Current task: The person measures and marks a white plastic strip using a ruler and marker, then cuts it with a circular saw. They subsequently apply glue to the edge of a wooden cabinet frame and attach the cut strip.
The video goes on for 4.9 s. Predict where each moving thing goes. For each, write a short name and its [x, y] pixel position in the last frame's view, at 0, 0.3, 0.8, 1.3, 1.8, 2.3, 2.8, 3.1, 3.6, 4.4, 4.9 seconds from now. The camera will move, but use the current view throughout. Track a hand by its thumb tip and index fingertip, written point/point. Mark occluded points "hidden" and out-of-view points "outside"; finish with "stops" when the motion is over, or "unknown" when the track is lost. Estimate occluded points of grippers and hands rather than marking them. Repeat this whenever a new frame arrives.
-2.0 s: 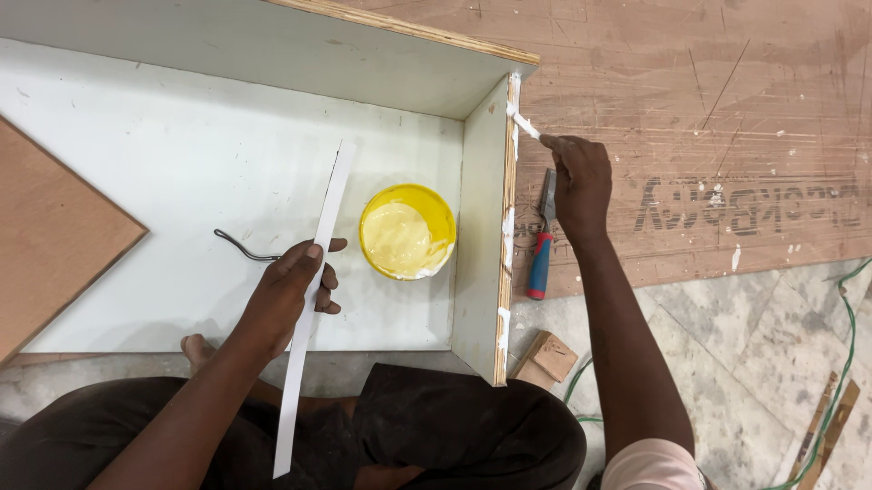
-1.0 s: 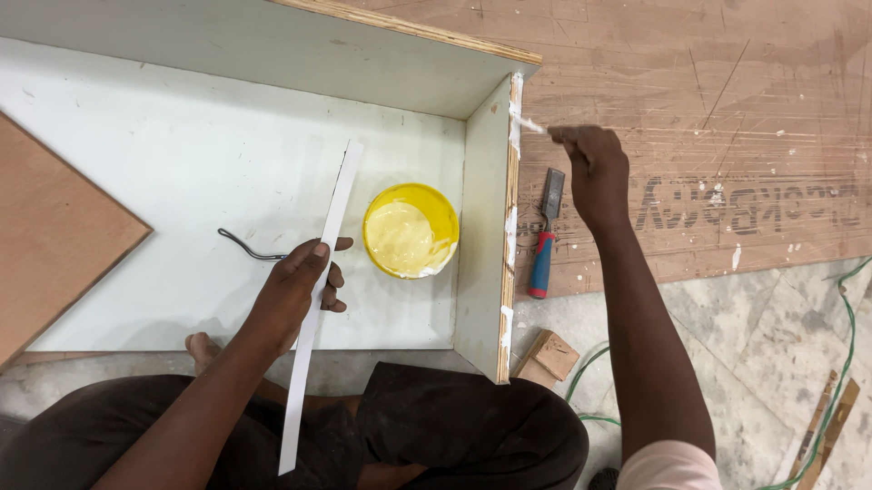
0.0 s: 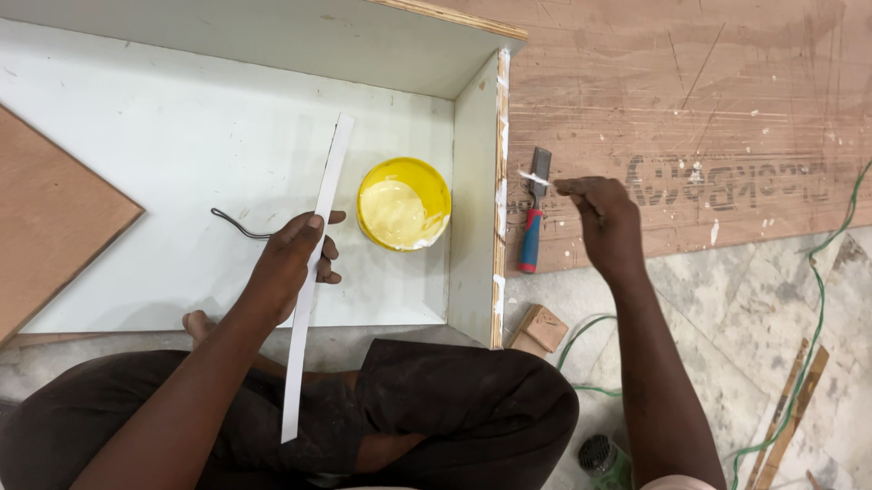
small glue spreader stick: [544, 181] [520, 207] [506, 288] [524, 187] [515, 162] [526, 139] [521, 129] [518, 128] [519, 138] [519, 144] [512, 135]
right hand: [569, 194]/[557, 185] [549, 223]/[535, 210] [538, 303]/[521, 290] [537, 214]/[530, 199] [527, 182]/[522, 164] [551, 158]/[542, 142] [548, 143]/[535, 130] [547, 141]/[533, 129] [541, 154]/[528, 139] [549, 161]/[529, 146] [553, 140]/[524, 136]

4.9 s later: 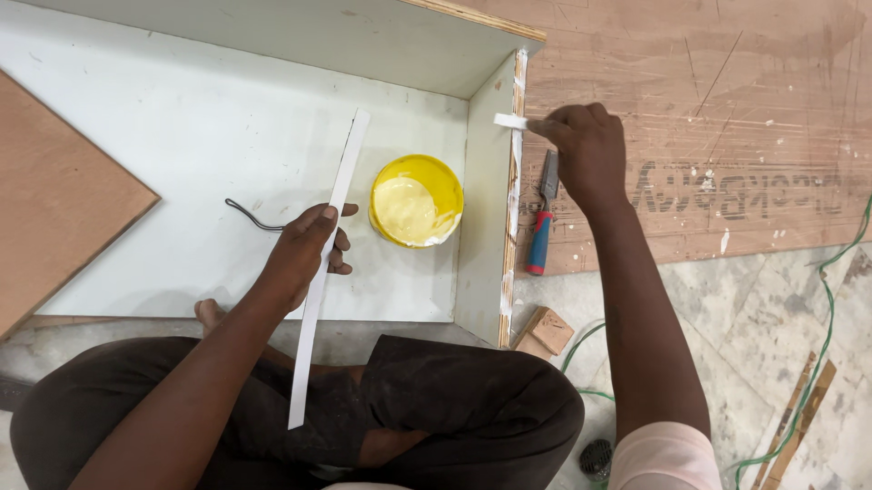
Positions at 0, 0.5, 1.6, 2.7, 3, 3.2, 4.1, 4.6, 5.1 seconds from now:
small glue spreader stick: [522, 124] [528, 123] [529, 147] [531, 155] [517, 178] [522, 189] [515, 190] [523, 200] [516, 277]
right hand: [561, 130]/[534, 125] [554, 134]/[540, 124] [560, 161]/[540, 150] [558, 173]/[544, 159] [549, 188]/[531, 177] [540, 199]/[527, 186] [545, 206]/[524, 190] [540, 217]/[531, 201] [542, 284]/[528, 271]

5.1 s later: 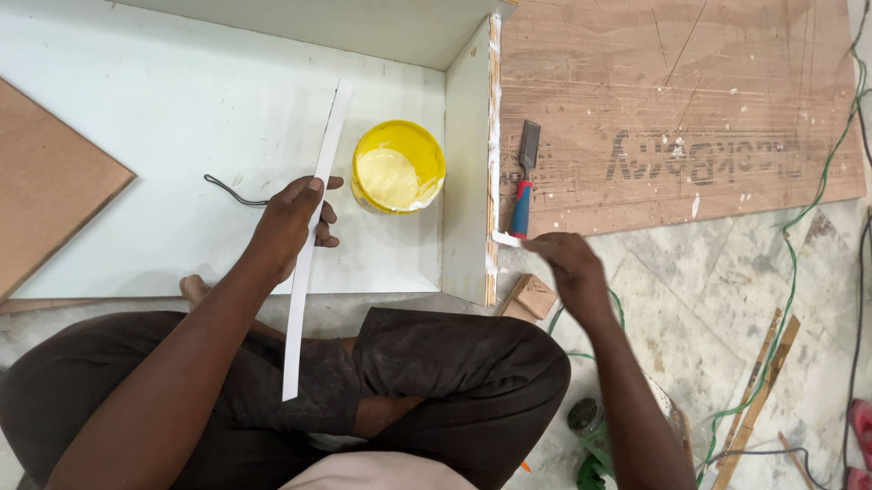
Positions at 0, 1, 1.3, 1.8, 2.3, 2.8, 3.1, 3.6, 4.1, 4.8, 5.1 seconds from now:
small glue spreader stick: [518, 242] [503, 205] [519, 241] [500, 205] [513, 261] [495, 222] [511, 243] [523, 225] [513, 262] [509, 280] [516, 281]
left hand: [318, 182]/[341, 187] [319, 182]/[340, 186] [318, 183]/[340, 187] [320, 185]/[341, 189] [317, 183]/[338, 187] [315, 184]/[335, 189] [316, 180]/[335, 184] [316, 180]/[336, 182] [308, 181]/[326, 182] stops
right hand: [543, 249]/[530, 236] [528, 222]/[519, 212] [545, 248]/[530, 237] [530, 215]/[512, 203] [541, 268]/[527, 255] [528, 232]/[508, 220] [527, 259]/[517, 242] [547, 245]/[538, 231] [535, 278]/[525, 263] [542, 289]/[522, 277] [542, 295]/[526, 280]

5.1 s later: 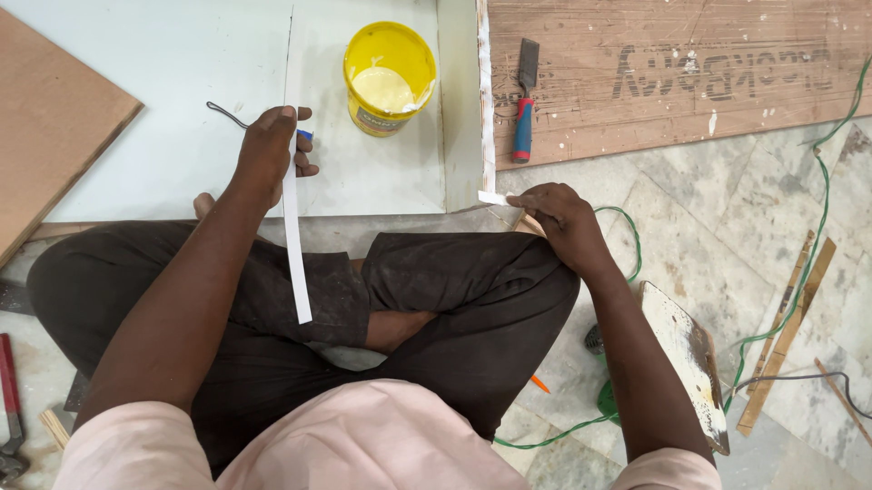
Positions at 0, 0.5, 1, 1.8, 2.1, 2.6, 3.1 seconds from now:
long white plastic strip: [289, 162] [288, 162] [289, 164] [290, 161] [289, 164] [317, 181] [322, 214]
small glue spreader stick: [504, 200] [516, 206] [528, 203] [508, 207] [527, 198] [576, 158] [525, 106]
left hand: [289, 111]/[310, 116] [287, 111]/[307, 116] [288, 112]/[309, 117] [289, 110]/[309, 116] [289, 112]/[309, 118] [322, 136]/[344, 126] [339, 162]/[358, 151]
right hand: [531, 213]/[513, 197] [545, 213]/[528, 203] [556, 212]/[538, 201] [542, 217]/[520, 202] [550, 210]/[537, 196] [579, 180]/[575, 166] [529, 123]/[525, 114]

